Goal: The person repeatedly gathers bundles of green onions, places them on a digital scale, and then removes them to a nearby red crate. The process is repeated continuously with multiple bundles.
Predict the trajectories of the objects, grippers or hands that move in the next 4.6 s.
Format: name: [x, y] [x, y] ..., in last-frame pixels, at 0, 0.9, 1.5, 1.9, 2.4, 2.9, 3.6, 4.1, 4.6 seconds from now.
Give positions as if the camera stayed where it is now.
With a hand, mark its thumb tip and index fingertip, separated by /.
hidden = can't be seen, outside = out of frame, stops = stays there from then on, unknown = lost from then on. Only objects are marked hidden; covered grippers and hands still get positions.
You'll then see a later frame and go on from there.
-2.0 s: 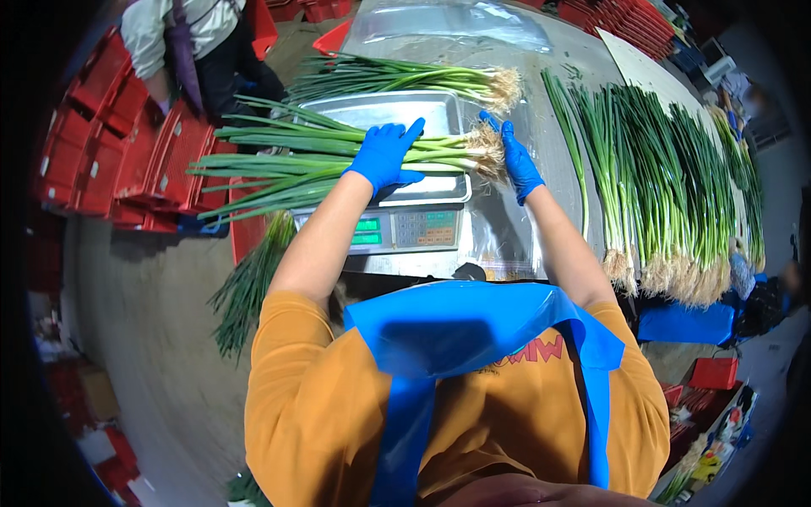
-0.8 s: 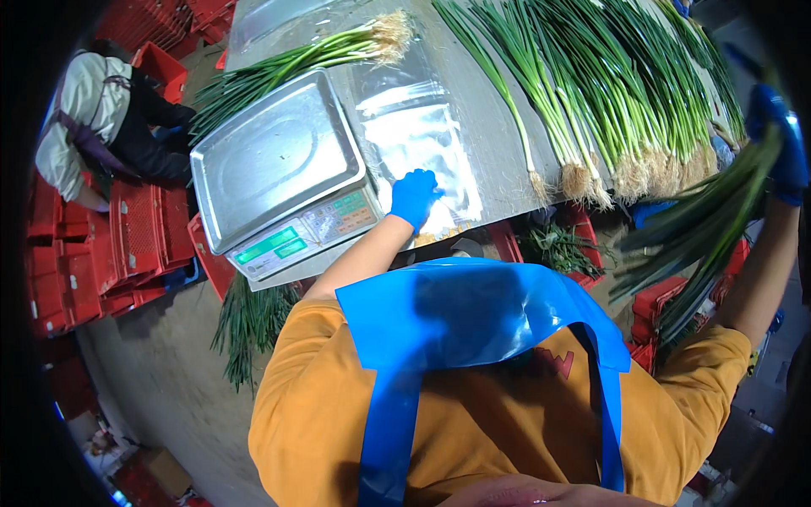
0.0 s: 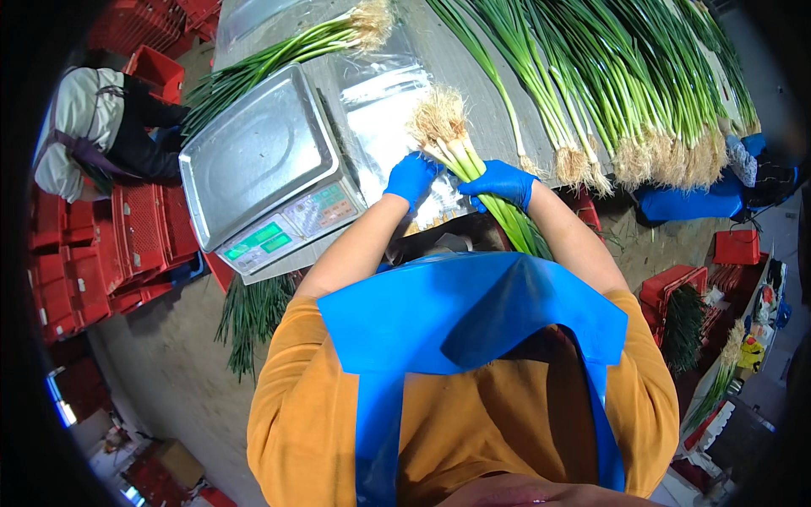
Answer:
bunch of green onions: [497, 196] [502, 206] [503, 208] [502, 208] [499, 211] [498, 224] [508, 190] [537, 190] [406, 179]
clear plastic sleeve bag: [393, 133] [403, 133] [404, 131] [402, 132] [404, 129] [408, 123] [447, 101] [492, 79] [269, 91]
left hand: [438, 172]/[434, 166] [430, 168]/[421, 172] [433, 184]/[432, 182] [431, 191]/[424, 191] [433, 178]/[433, 172] [450, 166]/[445, 164] [479, 186]/[486, 185] [508, 170]/[509, 160] [341, 132]/[349, 129]
right hand: [461, 190]/[461, 184] [475, 199]/[476, 198] [474, 201]/[477, 197] [477, 201]/[478, 201] [473, 205]/[478, 198] [472, 218]/[479, 213] [486, 182]/[483, 187] [508, 188]/[508, 184] [493, 254]/[452, 223]

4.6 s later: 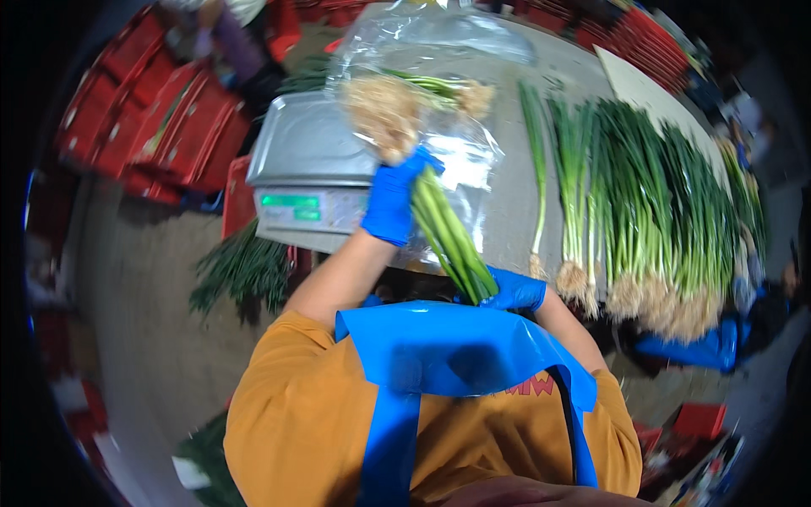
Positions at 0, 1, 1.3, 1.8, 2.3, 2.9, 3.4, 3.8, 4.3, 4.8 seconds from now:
bunch of green onions: [437, 222] [299, 261] [298, 254] [241, 235] [238, 237] hidden hidden hidden hidden hidden
bunch of green onions: [574, 190] [574, 190] [574, 190] [574, 190] [574, 190] [571, 193] [554, 181] [554, 180] [560, 186] [559, 190]
clear plastic sleeve bag: [393, 95] [255, 247] [243, 246] [217, 219] hidden hidden hidden hidden hidden hidden
left hand: [417, 154]/[422, 157] [264, 243]/[265, 244] [267, 234]/[267, 236] [210, 195]/[211, 192] [189, 216]/[188, 209] [534, 224]/[526, 219] [537, 222]/[534, 224] [541, 225]/[537, 224] [545, 225]/[543, 226] [557, 235]/[537, 229]
right hand: [477, 310]/[454, 275] [296, 287]/[302, 277] [264, 264]/[276, 262] [218, 253]/[224, 240] [411, 217]/[416, 206] [537, 237]/[562, 227] [578, 246]/[601, 236] [562, 240]/[575, 231] [558, 235]/[563, 227] [534, 243]/[520, 244]

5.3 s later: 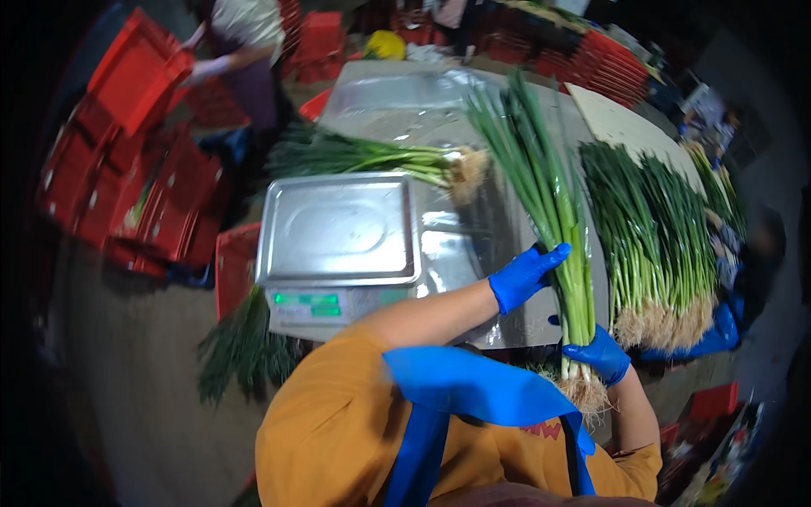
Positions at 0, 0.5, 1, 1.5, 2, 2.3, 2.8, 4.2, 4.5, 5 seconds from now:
bunch of green onions: [560, 228] [322, 225] [316, 229] [317, 238] [317, 238] [337, 233] stops
single thin green onion: hidden hidden hidden hidden hidden hidden [401, 213] [574, 235] stops
left hand: [566, 247]/[574, 245] [361, 226]/[381, 235] [360, 236]/[386, 236] [403, 298]/[409, 278] [398, 253]/[391, 215] [390, 246]/[376, 193] [410, 208]/[403, 207] [421, 305]/[418, 288] [432, 314]/[432, 298] [441, 322]/[439, 303]
right hand: [565, 351]/[560, 315] [434, 259]/[416, 224] [400, 251]/[382, 197] [431, 219]/[438, 177] [419, 207]/[417, 197] [460, 184]/[458, 172] [477, 212]/[470, 203] [571, 270]/[568, 269] [569, 264]/[570, 261] [560, 266]/[567, 260]

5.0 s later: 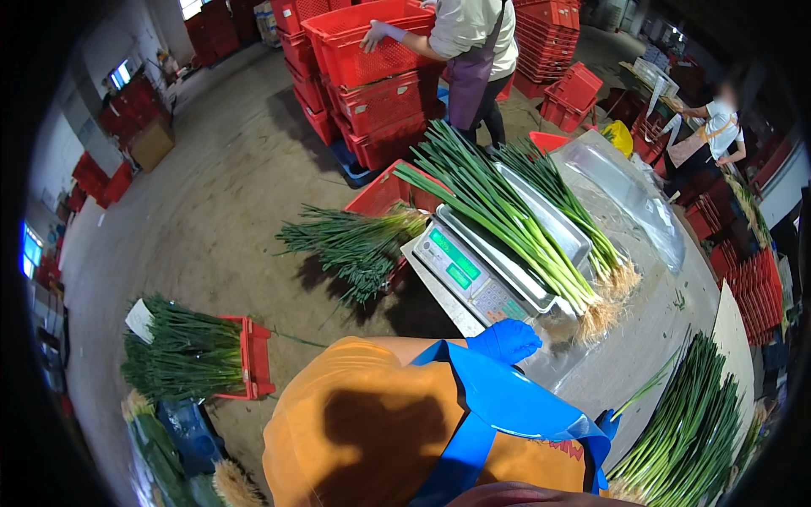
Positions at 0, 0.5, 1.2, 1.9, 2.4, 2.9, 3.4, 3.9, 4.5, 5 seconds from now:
left hand: [527, 357]/[539, 343] [527, 358]/[537, 348] [525, 362]/[534, 353] [605, 153]/[607, 119] [609, 157]/[611, 124] [605, 157]/[604, 121] [604, 171]/[598, 139] [630, 301]/[661, 274] [580, 323]/[603, 303] [561, 354]/[576, 341]
right hand: [611, 410]/[618, 411] [608, 413]/[621, 413] [604, 419]/[616, 416] [600, 417]/[615, 415] [597, 420]/[617, 418] [597, 416]/[618, 420] [598, 416]/[621, 418] [597, 416]/[622, 417] [599, 414]/[623, 415] [604, 418]/[622, 418]

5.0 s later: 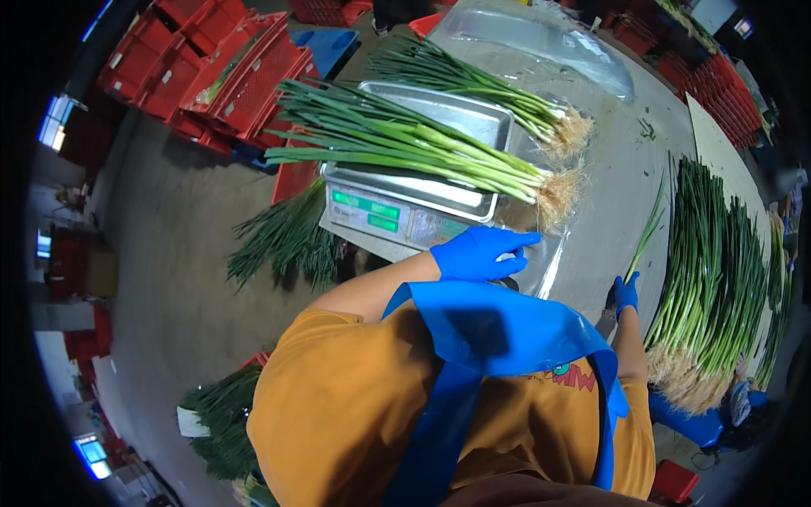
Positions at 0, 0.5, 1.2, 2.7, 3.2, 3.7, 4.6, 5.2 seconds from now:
bunch of green onions: [421, 146] [421, 146] [427, 146] [419, 155] [612, 198] [587, 262] [558, 318] [560, 321]
single thin green onion: [640, 247] [641, 241] [654, 260] stops
left hand: [524, 266]/[538, 240] [514, 272]/[527, 247] [451, 174]/[492, 135] [453, 174]/[482, 143] [678, 232]/[726, 211] [527, 269]/[532, 250] [526, 279]/[523, 269] [531, 276]/[523, 270]
right hand: [617, 278]/[636, 271] [622, 273]/[632, 267] [580, 221]/[598, 206] [670, 249]/[663, 241] [683, 248]/[679, 218] unknown

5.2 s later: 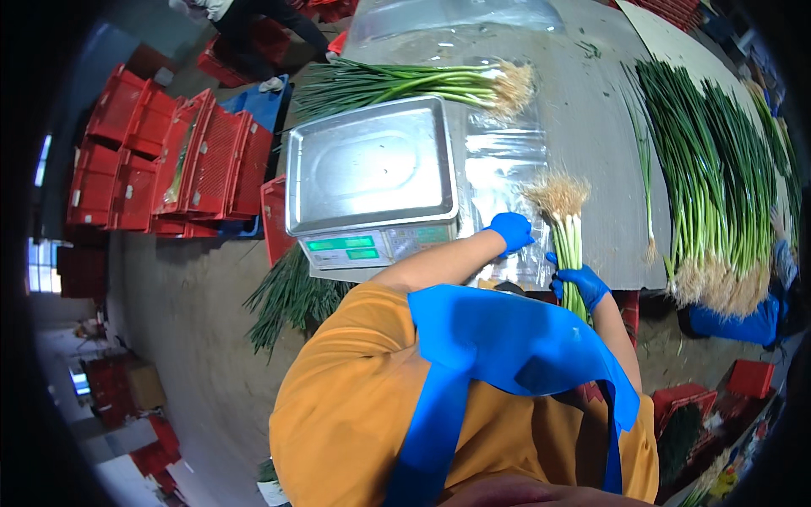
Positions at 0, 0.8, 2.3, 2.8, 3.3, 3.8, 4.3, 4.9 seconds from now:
bunch of green onions: [573, 279] [561, 276] [595, 282] [600, 291] [628, 280] [590, 258] [402, 321] [391, 350]
clear plastic sleeve bag: [507, 190] [508, 195] [569, 187] [590, 188] [628, 202] [573, 177] [282, 272] [318, 343]
left hand: [530, 243]/[521, 240] [523, 225]/[522, 224] [576, 217]/[573, 215] [588, 247]/[592, 245] [609, 263]/[615, 258] [591, 228]/[578, 209] [317, 287]/[310, 272] [334, 324]/[335, 324]
right hand: [558, 275]/[548, 260] [550, 294]/[545, 285] [584, 273]/[565, 264] [587, 282]/[575, 279] [617, 274]/[602, 264] [572, 266]/[564, 256] [512, 360]/[483, 318] [445, 388]/[442, 369]

